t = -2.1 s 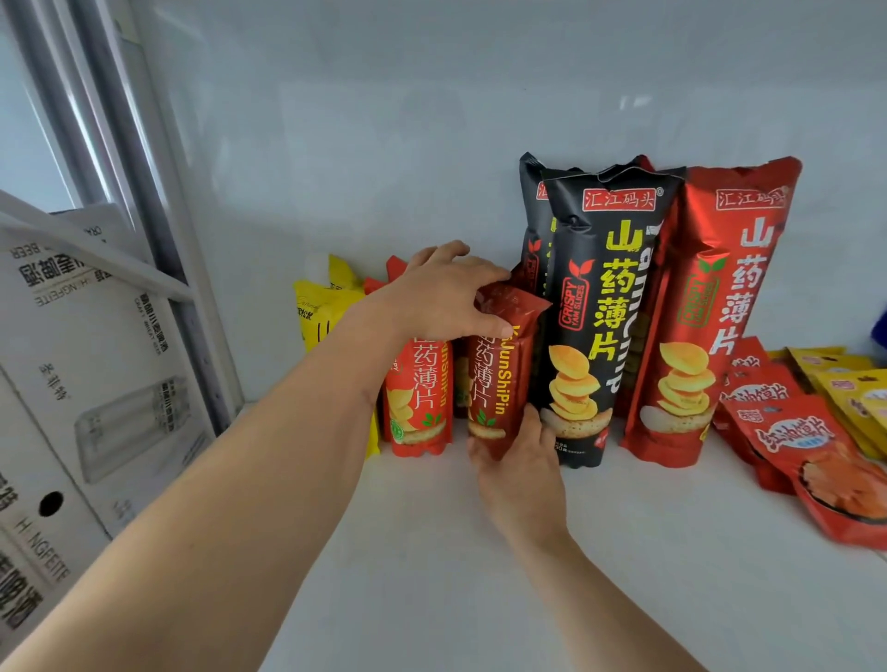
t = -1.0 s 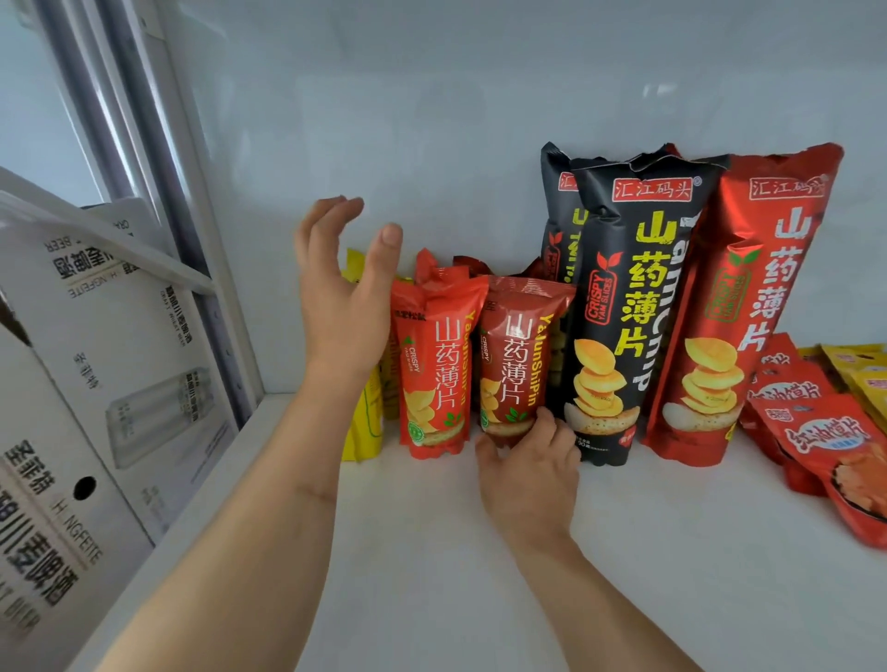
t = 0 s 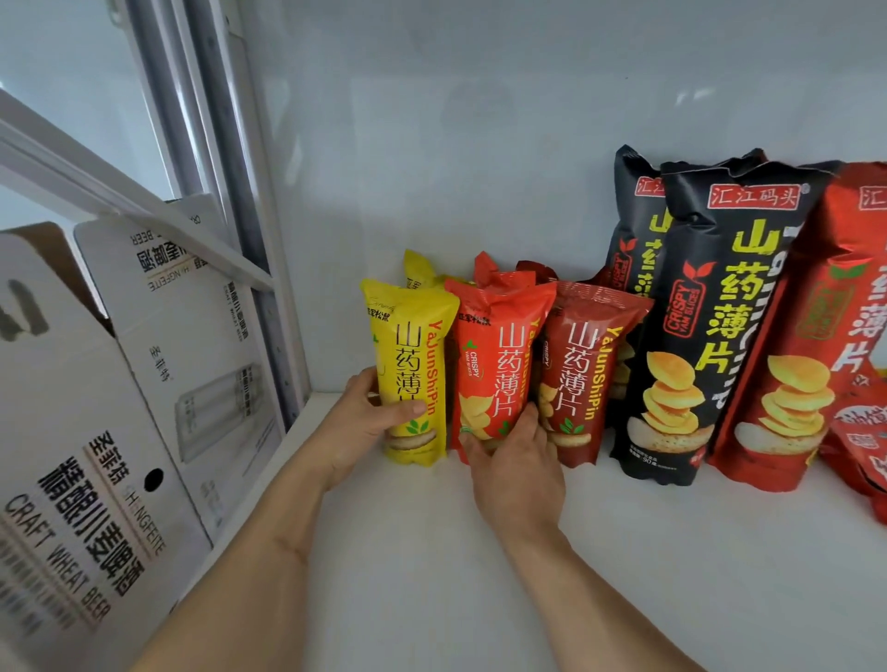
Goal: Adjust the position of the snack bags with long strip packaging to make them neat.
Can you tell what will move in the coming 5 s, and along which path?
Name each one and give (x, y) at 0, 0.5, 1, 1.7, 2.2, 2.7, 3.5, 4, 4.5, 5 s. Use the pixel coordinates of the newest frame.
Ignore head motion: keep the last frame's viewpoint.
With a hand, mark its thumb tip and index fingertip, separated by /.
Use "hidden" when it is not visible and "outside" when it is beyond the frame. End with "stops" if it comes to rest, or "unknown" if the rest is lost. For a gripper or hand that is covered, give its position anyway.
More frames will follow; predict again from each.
small bright red yam chip bag: (495, 366) (498, 367) (498, 370) (498, 371) (497, 373) (500, 376) (506, 388) (507, 387) (503, 378) (502, 376)
small yellow yam chip bag: (421, 274) (421, 274) (419, 277) (412, 270) (424, 267) (453, 239) stops
left hand: (428, 409)/(406, 373) (348, 297)/(385, 306) (409, 301)/(423, 316) (410, 279)/(419, 287) (402, 269)/(399, 270) (510, 251)/(507, 243) (505, 258)/(478, 279) (508, 282)/(499, 278) (504, 273)/(480, 276) (556, 249)/(545, 252)
right hand: (464, 427)/(534, 396) (463, 439)/(536, 406) (464, 437)/(534, 405) (464, 435)/(531, 403) (468, 434)/(529, 401) (469, 434)/(536, 404) (478, 441)/(539, 404) (478, 440)/(540, 403) (481, 431)/(539, 396) (549, 429)/(595, 425)

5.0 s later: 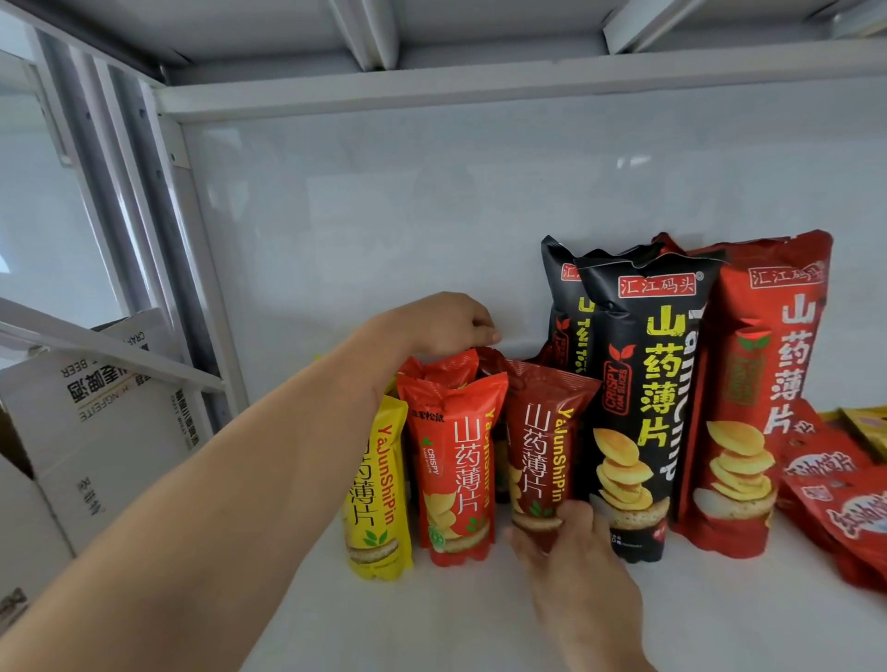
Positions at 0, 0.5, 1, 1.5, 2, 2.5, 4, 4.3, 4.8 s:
small yellow yam chip bag: (376, 488) (376, 488) (376, 488) (376, 488) (370, 477) (358, 472) (353, 458) (354, 459) (355, 475)
small dark red yam chip bag: (502, 362) (531, 360) (504, 358) stops
left hand: (497, 332)/(490, 333) (525, 352)/(502, 376) (514, 300)/(497, 307) (359, 435)/(296, 417) (403, 509)/(329, 459) (394, 537)/(357, 490) (423, 506)/(340, 474) (443, 507)/(376, 470) (689, 523)/(603, 463)
right hand: (507, 518)/(554, 508) (524, 501)/(575, 509) (535, 501)/(576, 497) (511, 493)/(551, 499) (455, 521)/(504, 501) (422, 539)/(475, 500) (517, 518)/(577, 470) (523, 534)/(577, 486) (736, 493)/(812, 453)

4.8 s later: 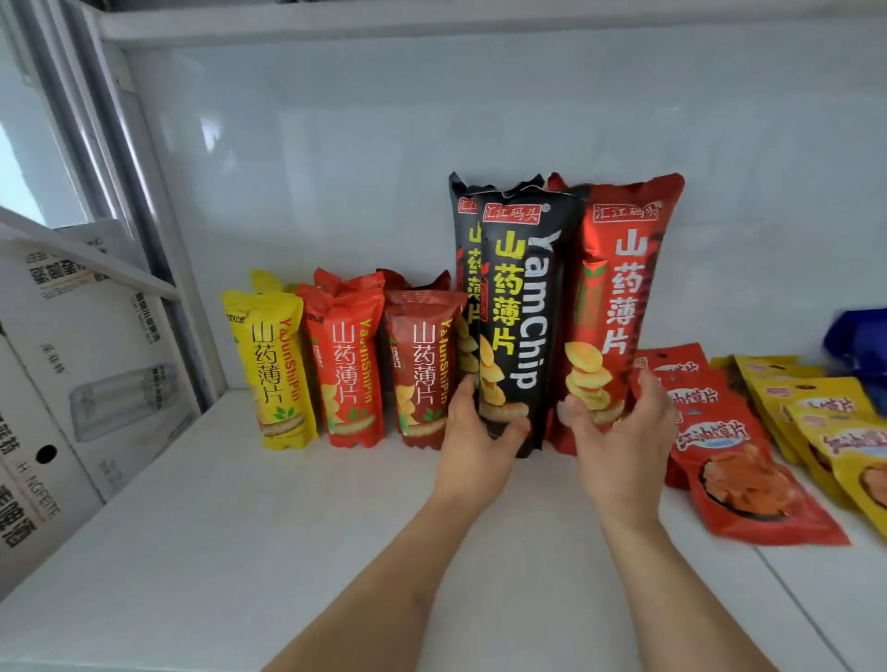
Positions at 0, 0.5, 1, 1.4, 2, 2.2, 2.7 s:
tall black YamChip bag: (517, 319) (507, 317) (488, 316) stops
tall red YamChip bag: (611, 313) (606, 308) (586, 312) stops
stack of flat red snack packets: (719, 442) (719, 442) (719, 442) (719, 442) (688, 424) (679, 429) (671, 426)
left hand: (527, 419)/(477, 373) (535, 433)/(480, 371) (524, 428)/(446, 377) (522, 429)/(448, 383) (641, 441)/(611, 401) (680, 439)/(642, 428) (687, 451)/(647, 434)
right hand: (570, 398)/(642, 371) (562, 403)/(617, 375) (549, 408)/(588, 378) (547, 410)/(585, 381) (710, 428)/(729, 416) (747, 465)/(767, 456) (746, 464)/(767, 450)

